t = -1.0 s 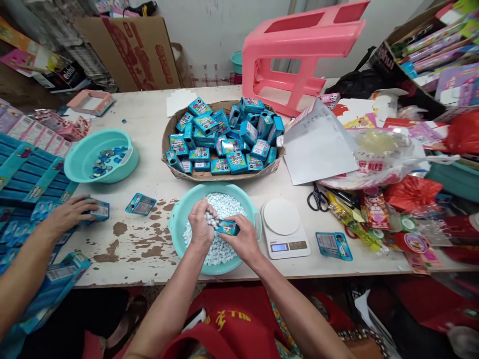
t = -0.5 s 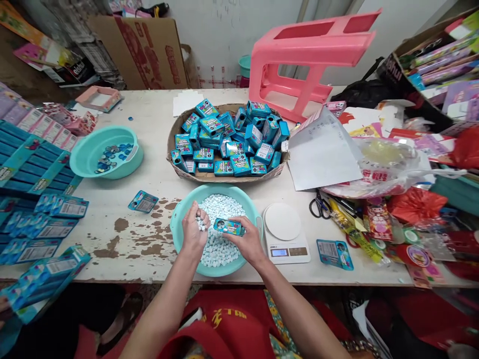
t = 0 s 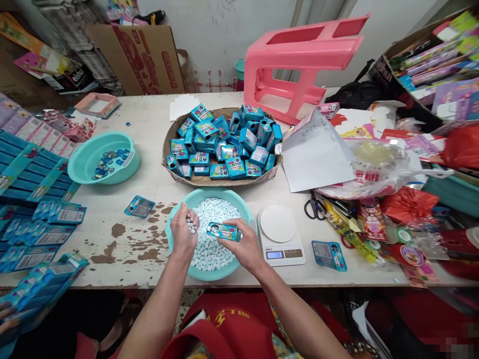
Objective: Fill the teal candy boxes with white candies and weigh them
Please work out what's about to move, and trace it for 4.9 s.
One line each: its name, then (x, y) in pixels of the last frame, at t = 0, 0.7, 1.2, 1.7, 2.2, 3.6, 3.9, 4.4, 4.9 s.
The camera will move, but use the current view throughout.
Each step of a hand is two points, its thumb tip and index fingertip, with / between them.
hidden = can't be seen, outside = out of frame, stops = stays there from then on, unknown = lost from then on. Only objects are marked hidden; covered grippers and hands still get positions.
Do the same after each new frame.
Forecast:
teal candy box: (223, 231) (278, 221) (281, 215) stops
teal candy box: (235, 167) (235, 167) (245, 160) (260, 253) (240, 250) (218, 230) (220, 228) (225, 229) (233, 225)
left hand: (192, 204)/(194, 217) (233, 167)/(223, 163) (254, 168)/(246, 159) (254, 241)/(260, 250) (240, 232)/(238, 228) (204, 205)/(203, 208) (205, 205)/(205, 209) (199, 206)/(204, 210) (223, 234)/(222, 231)
right hand: (220, 236)/(222, 223) (275, 221)/(280, 213) (294, 216)/(318, 205) (276, 248)/(259, 228) (239, 251)/(241, 240) (217, 236)/(216, 225) (216, 233)/(216, 222) (218, 235)/(221, 222) (227, 231)/(231, 220)

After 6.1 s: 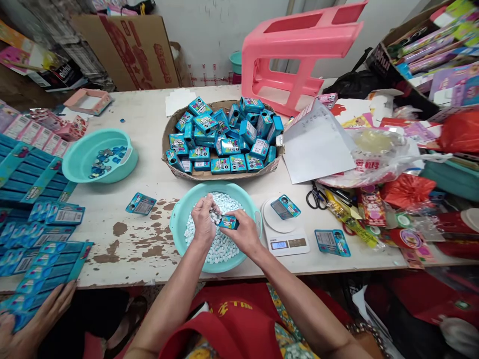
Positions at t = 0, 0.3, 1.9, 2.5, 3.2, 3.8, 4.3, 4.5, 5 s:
teal candy box: (285, 207) (285, 207) (285, 207) (285, 207) (285, 207) (259, 195) (242, 226) (237, 225) (242, 229)
teal candy box: (228, 222) (227, 223) (238, 235) (275, 262) (297, 250) (292, 210) stops
right hand: (224, 227)/(224, 217) (225, 227)/(225, 217) (241, 243)/(247, 228) (282, 269)/(286, 256) (310, 251)/(313, 243) (298, 212)/(308, 202) (241, 231)/(243, 218) (233, 234)/(234, 222) (239, 238)/(243, 225)

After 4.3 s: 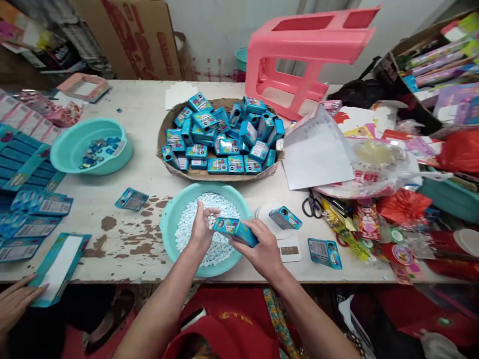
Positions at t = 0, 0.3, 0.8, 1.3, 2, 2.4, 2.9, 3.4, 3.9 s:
teal candy box: (234, 230) (229, 229) (234, 233) (255, 286) (250, 265) stops
teal candy box: (285, 218) (285, 218) (285, 218) (285, 218) (285, 218) (238, 222) (231, 222) (286, 220) (283, 220)
left hand: (206, 202)/(220, 213) (206, 205)/(218, 216) (215, 208)/(221, 218) (214, 215)/(215, 218) (220, 205)/(221, 211) (222, 187)/(226, 204) (217, 189)/(221, 203) (232, 223)/(229, 223) (222, 224)/(218, 230)
right hand: (232, 238)/(235, 224) (223, 239)/(226, 227) (230, 244)/(235, 231) (258, 299)/(262, 282) (289, 229)/(309, 218) (239, 227)/(242, 216) (230, 229)/(234, 216) (288, 221)/(294, 215) (275, 270)/(288, 254)

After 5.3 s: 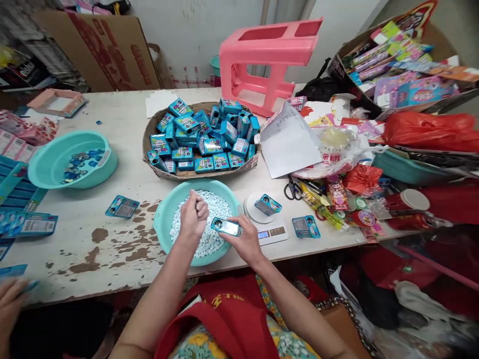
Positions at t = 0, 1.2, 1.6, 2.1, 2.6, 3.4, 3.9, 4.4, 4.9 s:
teal candy box: (226, 227) (305, 251) (318, 249) (318, 246) (312, 241) (250, 217) (236, 225) (238, 228) (226, 254)
left hand: (193, 189)/(198, 200) (271, 200)/(277, 198) (266, 197)/(260, 194) (231, 217)/(227, 216) (256, 208)/(257, 197) (257, 222)/(250, 209) (206, 206)/(216, 211) (227, 218)/(227, 213) unknown
right hand: (221, 234)/(227, 222) (322, 251)/(323, 244) (339, 250)/(340, 241) (336, 245)/(335, 237) (328, 240)/(327, 233) (266, 226)/(264, 208) (235, 234)/(238, 221) (237, 235)/(242, 223) (242, 267)/(244, 246)

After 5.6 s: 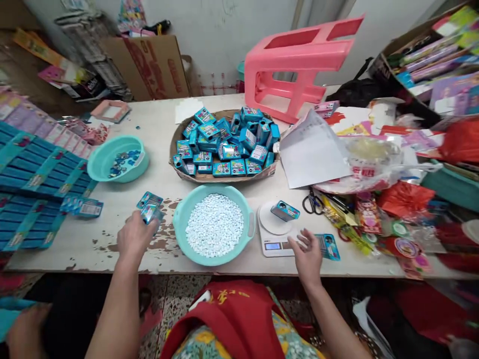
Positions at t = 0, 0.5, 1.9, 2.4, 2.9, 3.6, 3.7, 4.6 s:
teal candy box: (150, 212) (153, 224) stops
teal candy box: (284, 211) (280, 211) (281, 217) (281, 217) (281, 217) (285, 216) (260, 196) (163, 199)
teal candy box: (329, 246) (329, 246) (329, 246) (329, 246) (322, 241) (325, 244) (322, 236) (285, 218)
left hand: (159, 219)/(147, 218) (178, 211)/(176, 208) (220, 203)/(222, 209) (226, 201)/(229, 208) (270, 200)/(266, 208) (280, 216)/(280, 217) (252, 203)/(250, 204) (188, 197)/(188, 201)
right hand: (288, 237)/(302, 228) (277, 215)/(283, 208) (291, 223)/(299, 213) (320, 242)/(322, 236) (341, 249)/(341, 244) (322, 242)/(333, 241) (321, 235)/(332, 233) (326, 242)/(327, 238)

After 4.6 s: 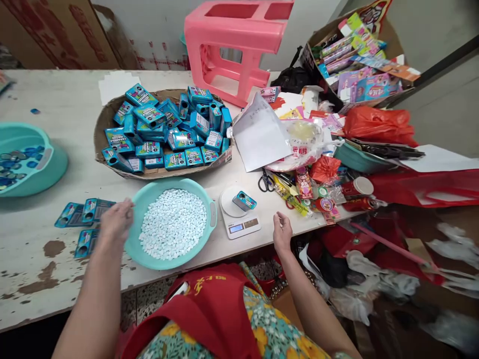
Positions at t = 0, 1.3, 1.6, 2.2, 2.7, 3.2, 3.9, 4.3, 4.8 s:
teal candy box: (244, 201) (204, 215) (203, 211) (239, 197) (239, 197) (239, 197) (219, 186) (73, 219) (73, 226)
teal candy box: (181, 139) (181, 139) (181, 139) (181, 139) (182, 133) (211, 223) (270, 252) (253, 237) (230, 242)
left hand: (133, 201)/(132, 206) (173, 189)/(184, 204) (164, 184)/(178, 194) (183, 157)/(178, 152) (188, 138)/(184, 138) (196, 226)/(193, 213) (217, 192)/(215, 181) (78, 218)/(63, 223) (164, 222)/(155, 215)
right hand: (277, 216)/(278, 212) (200, 222)/(200, 208) (200, 217)/(201, 204) (245, 206)/(253, 195) (281, 239)/(283, 235) (230, 236)/(235, 222) (285, 242)/(275, 231) (263, 224)/(246, 214) (241, 224)/(219, 220)

